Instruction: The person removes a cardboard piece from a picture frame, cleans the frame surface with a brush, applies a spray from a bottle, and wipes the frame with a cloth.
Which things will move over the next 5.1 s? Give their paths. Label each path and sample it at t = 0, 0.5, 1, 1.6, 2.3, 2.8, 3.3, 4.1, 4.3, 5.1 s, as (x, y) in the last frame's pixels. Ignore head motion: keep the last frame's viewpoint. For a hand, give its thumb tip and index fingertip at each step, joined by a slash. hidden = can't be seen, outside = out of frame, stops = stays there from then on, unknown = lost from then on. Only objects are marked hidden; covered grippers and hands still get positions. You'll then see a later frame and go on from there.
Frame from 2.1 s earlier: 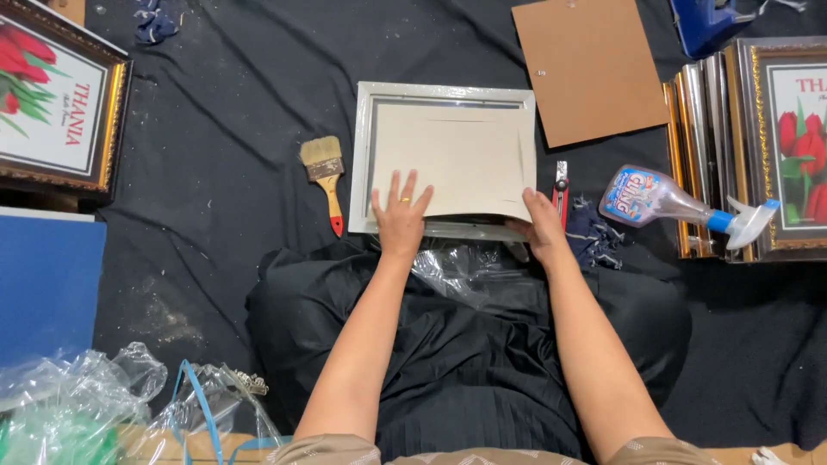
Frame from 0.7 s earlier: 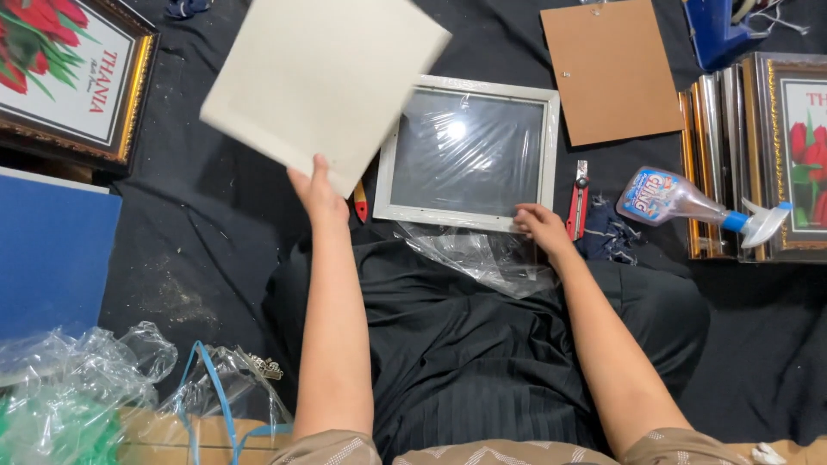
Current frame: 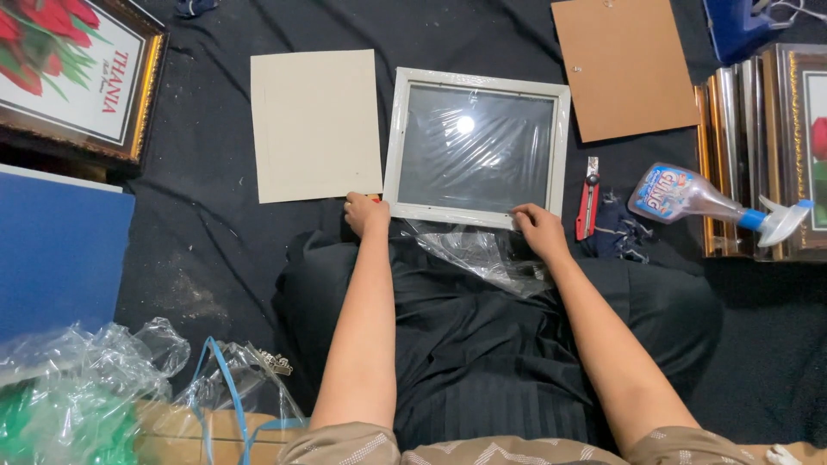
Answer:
paintbrush with red-tipped handle: (372, 196) (382, 199) (371, 191) (430, 160) (483, 208) (565, 204) (433, 223) (406, 203) (460, 198) (527, 200)
left hand: (383, 204)/(357, 199) (374, 194)/(362, 198) (364, 187)/(349, 193) (410, 181)/(396, 178) (453, 211)/(439, 204) (447, 226)/(444, 200) (464, 258)/(454, 252) (457, 247)/(449, 237) (457, 247)/(446, 238) (450, 220)/(444, 215)
right hand: (518, 213)/(512, 209) (521, 217)/(515, 212) (521, 216)/(515, 209) (536, 219)/(557, 198) (498, 221)/(479, 195) (558, 174)/(571, 179) (451, 195)/(459, 194) (422, 176)/(427, 175) (469, 178)/(475, 176) (522, 185)/(530, 181)

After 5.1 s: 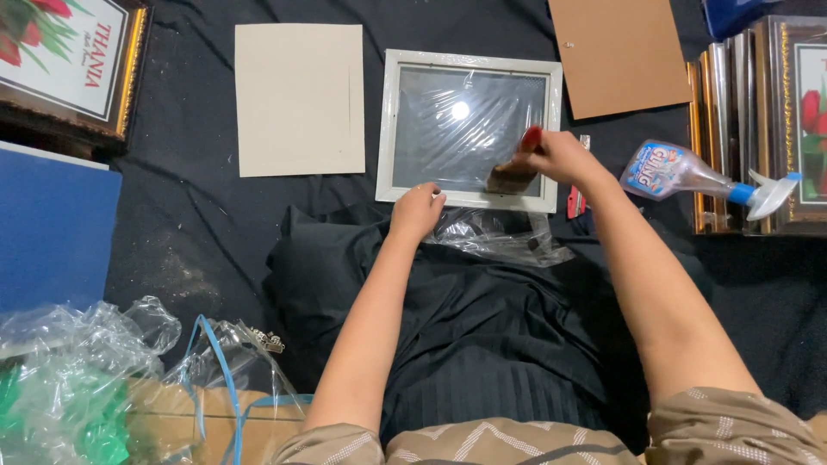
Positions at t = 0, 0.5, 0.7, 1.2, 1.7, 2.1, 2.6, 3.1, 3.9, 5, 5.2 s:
paintbrush with red-tipped handle: (518, 164) (561, 139) (588, 100) (565, 73) (558, 80) (552, 121) (554, 156) (557, 86) (486, 71) (406, 70) (421, 38)
left hand: (444, 197)/(438, 194) (420, 174)/(414, 171) (404, 184)/(378, 158) (419, 199)/(378, 156) (421, 205)/(378, 158) (459, 213)/(449, 161) (487, 249)/(480, 225) (411, 170)/(387, 155) (412, 167)/(382, 159) (401, 153)/(384, 159) (386, 150)/(383, 158)
right hand: (516, 161)/(524, 158) (555, 149)/(564, 143) (596, 81)/(601, 96) (565, 65)/(573, 79) (563, 60)/(564, 68) (547, 104)/(560, 120) (550, 146)/(561, 157) (557, 96)/(552, 82) (486, 82)/(479, 68) (406, 84)/(402, 70) (429, 31)/(426, 30)

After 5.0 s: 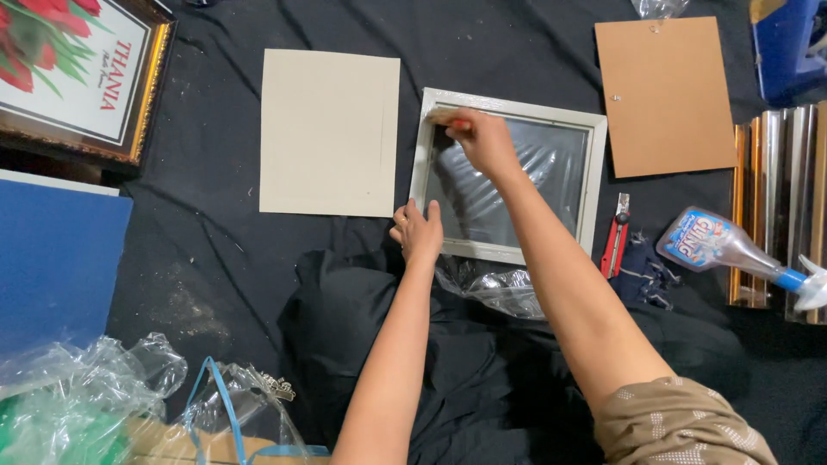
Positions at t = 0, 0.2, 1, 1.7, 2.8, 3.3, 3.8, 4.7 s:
paintbrush with red-tipped handle: (447, 119) (470, 94) (469, 97) (446, 209) (449, 170) (454, 125) (496, 75) (493, 101)
left hand: (433, 204)/(413, 203) (418, 200)/(412, 202) (410, 199)/(406, 205) (361, 196)/(367, 196) (385, 186)/(376, 186) (389, 188)/(386, 183) (389, 185)/(387, 180) (393, 180)/(389, 180)
right hand: (445, 133)/(442, 119) (480, 88)/(476, 86) (480, 91)/(478, 98) (451, 202)/(456, 209) (454, 152)/(458, 163) (466, 103)/(469, 113) (504, 75)/(503, 73) (489, 112)/(491, 104)

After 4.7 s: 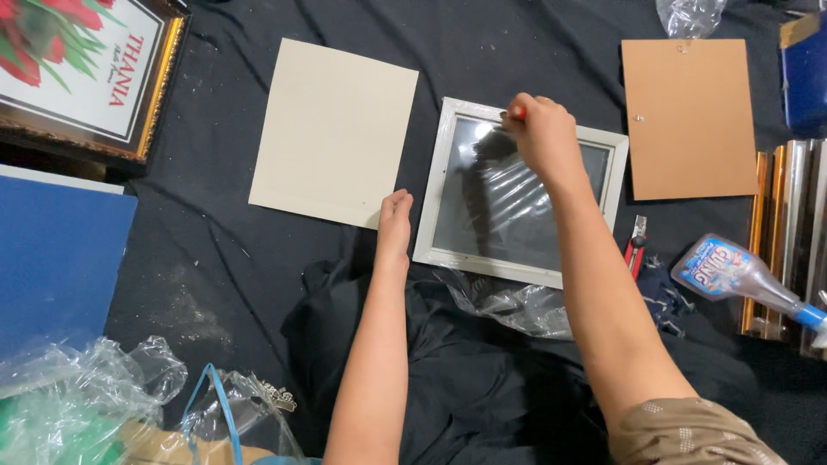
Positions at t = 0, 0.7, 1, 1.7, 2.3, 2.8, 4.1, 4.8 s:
paintbrush with red-tipped handle: (516, 116) (612, 154) (611, 210) (590, 272) (491, 244) (457, 223) (468, 205) (570, 99)
left hand: (410, 194)/(404, 191) (413, 195)/(405, 192) (412, 198)/(403, 195) (413, 203)/(405, 200) (413, 203)/(406, 199) (393, 198)/(390, 192) (397, 193)/(403, 189) (401, 196)/(403, 193)
right hand: (511, 127)/(514, 119) (614, 144)/(620, 150) (623, 198)/(628, 209) (589, 273)/(590, 267) (481, 247)/(491, 240) (458, 213)/(465, 212) (463, 188)/(470, 192) (571, 95)/(575, 89)

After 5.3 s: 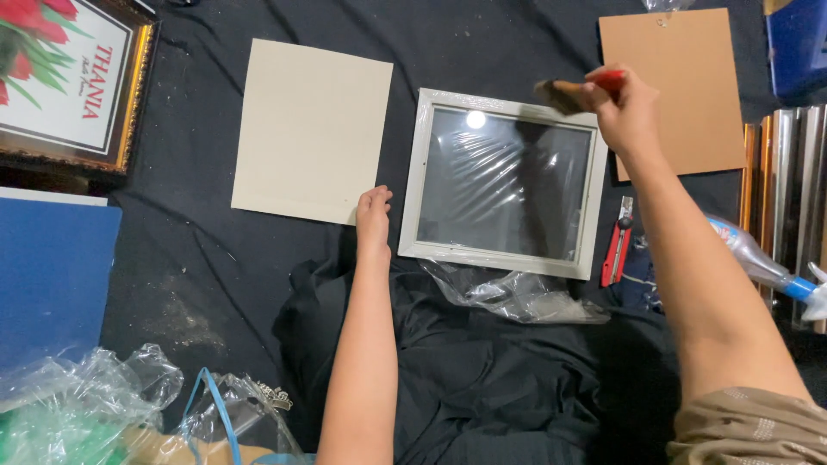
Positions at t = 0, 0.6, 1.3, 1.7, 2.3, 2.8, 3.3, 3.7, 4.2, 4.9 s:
paintbrush with red-tipped handle: (576, 93) (545, 198) (578, 186) (608, 133) (583, 221) (587, 168) (644, 111) (476, 112) (519, 156) (422, 198)
left hand: (382, 192)/(384, 188) (385, 191)/(391, 187) (387, 192)/(393, 189) (534, 251)/(530, 230) (567, 323)/(574, 293) (568, 319)/(574, 293) (575, 323)/(588, 302) (571, 346)/(568, 319) (554, 346)/(543, 323) (562, 350)/(549, 320)
right hand: (587, 84)/(586, 75) (561, 180)/(556, 178) (585, 170)/(589, 167) (621, 140)/(620, 133) (583, 202)/(586, 193) (588, 156)/(596, 145) (651, 96)/(657, 103) (472, 108)/(480, 110) (522, 155)/(526, 153) (435, 177)/(440, 174)

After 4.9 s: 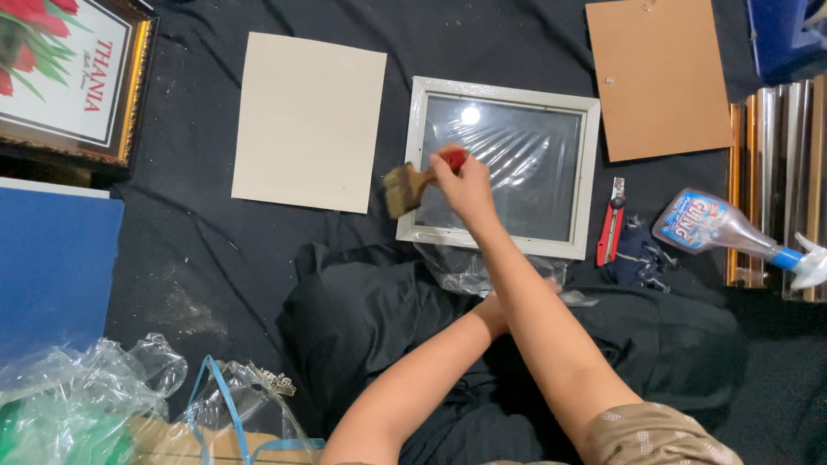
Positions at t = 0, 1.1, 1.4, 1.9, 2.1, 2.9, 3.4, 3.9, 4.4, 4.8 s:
paintbrush with red-tipped handle: (419, 182) (461, 179) (449, 185) (451, 168) (456, 102) (453, 132) (510, 111) (492, 150) (570, 178) (461, 193)
left hand: (560, 328)/(547, 301) (551, 337)/(541, 321) (563, 333)/(553, 317) (565, 321)/(558, 304) (567, 317)/(553, 299) (575, 314)/(554, 289) (573, 312)/(553, 291) (546, 325)/(538, 292) (574, 320)/(555, 295) (555, 324)/(537, 305)
right hand: (430, 160)/(436, 159) (447, 181)/(452, 177) (448, 182)/(450, 182) (462, 139)/(466, 144) (471, 76)/(472, 79) (465, 103)/(466, 105) (524, 101)/(527, 100) (493, 153)/(495, 145) (589, 163)/(598, 160) (453, 194)/(457, 189)

